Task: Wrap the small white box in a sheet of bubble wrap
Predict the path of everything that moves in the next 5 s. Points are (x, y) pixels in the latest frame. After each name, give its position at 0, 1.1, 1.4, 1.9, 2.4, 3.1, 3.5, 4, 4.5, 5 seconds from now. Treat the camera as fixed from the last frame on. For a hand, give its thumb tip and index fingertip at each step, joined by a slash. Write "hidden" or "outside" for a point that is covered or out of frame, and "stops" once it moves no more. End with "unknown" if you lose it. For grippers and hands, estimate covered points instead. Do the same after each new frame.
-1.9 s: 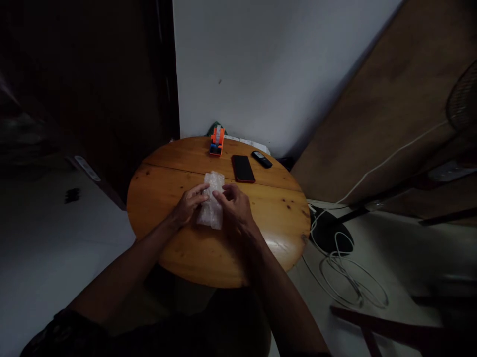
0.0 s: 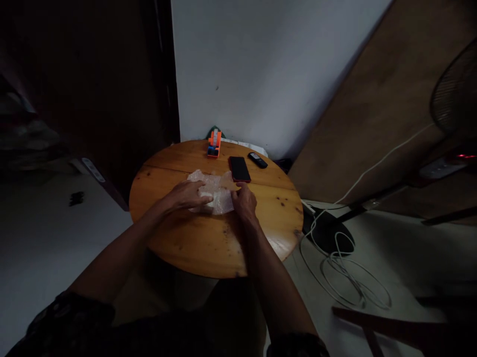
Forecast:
sheet of clear bubble wrap: (215, 192) (204, 206) (203, 205) (201, 203) (201, 203) (201, 203) (206, 204) (208, 206) (208, 206) (205, 203)
small white box with red logo: (207, 199) (207, 199) (207, 199) (207, 199) (228, 189) (257, 198) stops
left hand: (211, 199)/(209, 188) (214, 232)/(226, 232) (220, 230)/(229, 226) (232, 229)/(233, 219) (232, 228)/(233, 219) (231, 228)/(232, 221) (210, 209)/(217, 202) (198, 211)/(195, 201) (198, 210)/(197, 200) (218, 219)/(223, 199)
right hand: (235, 192)/(236, 184) (235, 192)/(238, 183) (236, 191)/(239, 183) (229, 190)/(229, 182) (228, 194)/(228, 183) (224, 197)/(218, 197) (227, 197)/(224, 196) (228, 197)/(224, 194) stops

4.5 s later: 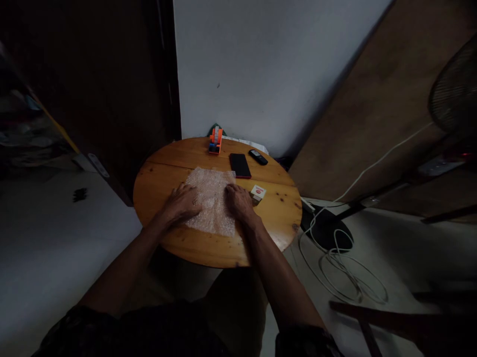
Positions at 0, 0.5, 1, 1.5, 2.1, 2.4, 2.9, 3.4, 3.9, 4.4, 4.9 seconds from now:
sheet of clear bubble wrap: (209, 201) (206, 199) (205, 199) (205, 199) (207, 196) (206, 200) (207, 199) (207, 199) (209, 193) (212, 189) (213, 193)
small white box with red logo: (257, 194) (257, 194) (243, 192) (225, 190) (223, 189) (213, 197) stops
left hand: (200, 205)/(199, 196) (219, 214)/(224, 195) (226, 217)/(229, 204) (224, 214)/(227, 201) (199, 215)/(205, 191) (199, 217)/(206, 191) (198, 218)/(206, 191) (188, 228)/(198, 219) (200, 206)/(201, 208) (206, 193)/(205, 193) (204, 196)/(204, 194)
right hand: (229, 194)/(225, 189) (230, 193)/(225, 188) (244, 193)/(244, 177) (225, 191)/(224, 190) (220, 191)/(222, 189) (211, 206)/(214, 192) (212, 207)/(213, 193) (211, 206)/(213, 194) (210, 201)/(212, 190) (219, 197)/(222, 191) (221, 197)/(223, 198)

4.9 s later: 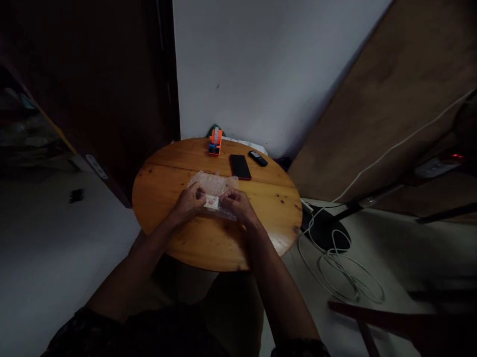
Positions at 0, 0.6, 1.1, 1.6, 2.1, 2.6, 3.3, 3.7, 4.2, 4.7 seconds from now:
left hand: (204, 198)/(204, 196) (203, 198)/(208, 194) (181, 198)/(179, 189) (188, 201)/(188, 201) (208, 208)/(211, 206) (210, 207)/(210, 204) (214, 207)/(217, 204) (211, 205)/(216, 184) (210, 202)/(213, 189) (211, 205)/(219, 182)
right hand: (221, 199)/(223, 200) (213, 205)/(209, 204) (205, 209)/(203, 203) (205, 208)/(204, 202) (214, 209)/(207, 189) (228, 208)/(241, 196) (216, 196)/(222, 183) (213, 200)/(212, 188) (217, 206)/(210, 182) (229, 188)/(226, 178)

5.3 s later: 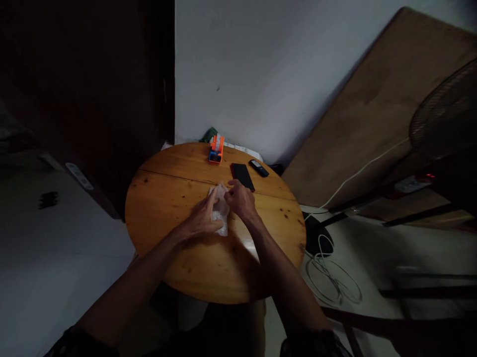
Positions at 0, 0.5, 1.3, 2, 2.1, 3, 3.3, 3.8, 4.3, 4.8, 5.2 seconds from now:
sheet of clear bubble wrap: (220, 209) (218, 209) (218, 209) (218, 205) (218, 205) (215, 222) (214, 226) (216, 223) (216, 216) (215, 212) (215, 211)
left hand: (217, 223)/(217, 186) (215, 222)/(225, 205) (215, 222)/(224, 211) (214, 221)/(221, 212) (214, 220)/(221, 213) (216, 225)/(217, 216) (208, 235)/(217, 215) (217, 229)/(219, 216) (214, 213)/(212, 215) (218, 215)/(219, 202) (217, 215)/(218, 201)
right hand: (228, 193)/(227, 183) (224, 198)/(218, 187) (217, 189)/(220, 190) (219, 182)/(226, 184) (219, 184)/(226, 185) (222, 233)/(223, 231) (221, 237)/(222, 237) (223, 229)/(226, 230) (220, 226)/(220, 195) (216, 216)/(221, 188) (222, 196)/(222, 187)

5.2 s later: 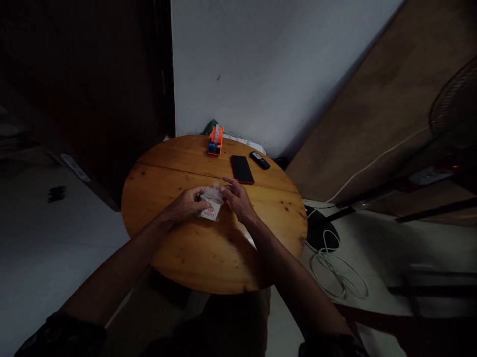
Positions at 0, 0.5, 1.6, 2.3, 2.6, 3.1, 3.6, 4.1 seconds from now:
right hand: (218, 187)/(220, 179) (216, 186)/(221, 178) (214, 197)/(213, 188) (215, 202)/(211, 204) (214, 206)/(209, 208) (218, 204)/(211, 205) (218, 205)/(208, 206) (221, 198)/(213, 196)

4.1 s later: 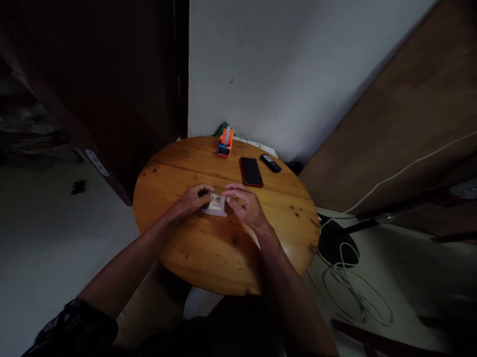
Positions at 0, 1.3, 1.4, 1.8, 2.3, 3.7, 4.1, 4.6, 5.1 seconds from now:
sheet of clear bubble wrap: (215, 205) (215, 206) (215, 206) (215, 206) (214, 206) (221, 201) (218, 205) (213, 207) (222, 198)
left hand: (215, 198)/(214, 194) (213, 198)/(213, 188) (213, 198)/(213, 188) (212, 198)/(212, 187) (212, 197)/(210, 186) (221, 214)/(221, 183) (217, 199)/(216, 198) (212, 198)/(218, 190) (218, 198)/(213, 184)
right hand: (228, 198)/(221, 197) (223, 206)/(219, 200) (222, 207)/(218, 202) (224, 205)/(220, 199) (219, 206)/(215, 205) (231, 188)/(230, 194) (242, 184)/(241, 186) (222, 198)/(227, 187) (238, 191)/(239, 184)

